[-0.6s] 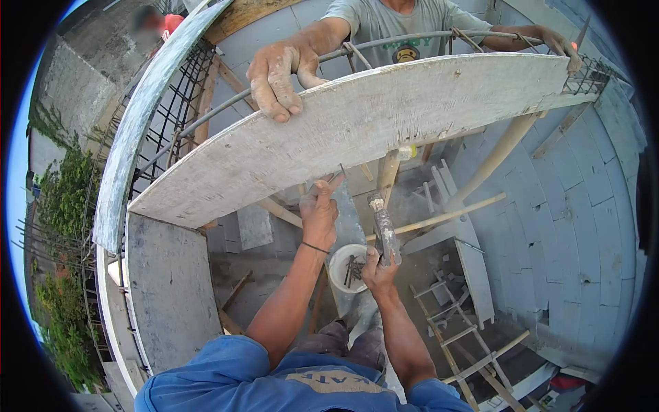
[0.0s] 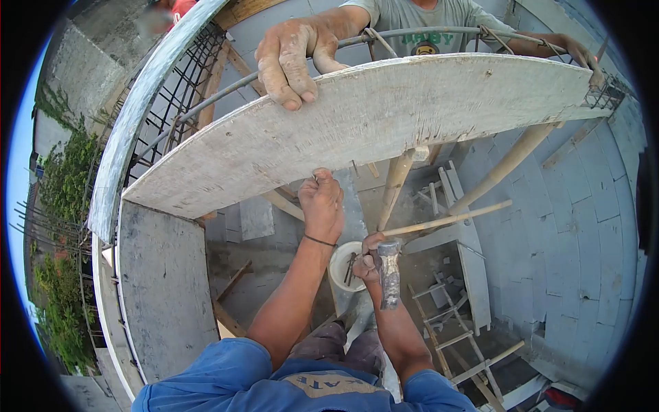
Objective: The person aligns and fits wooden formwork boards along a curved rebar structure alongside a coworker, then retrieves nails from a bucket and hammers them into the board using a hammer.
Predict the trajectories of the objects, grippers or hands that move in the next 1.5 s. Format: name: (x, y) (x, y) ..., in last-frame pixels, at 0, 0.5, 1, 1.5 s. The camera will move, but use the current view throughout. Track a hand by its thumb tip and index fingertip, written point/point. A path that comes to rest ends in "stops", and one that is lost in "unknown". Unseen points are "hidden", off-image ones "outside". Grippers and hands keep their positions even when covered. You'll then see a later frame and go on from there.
metal hammer: (388, 274) (385, 283) (386, 250) (381, 208)
small steel nail: (316, 180) (315, 178) (317, 179) (332, 173)
right hand: (356, 247)/(366, 235) (351, 248)/(360, 248) (358, 236)/(364, 237) (365, 232)/(375, 220)

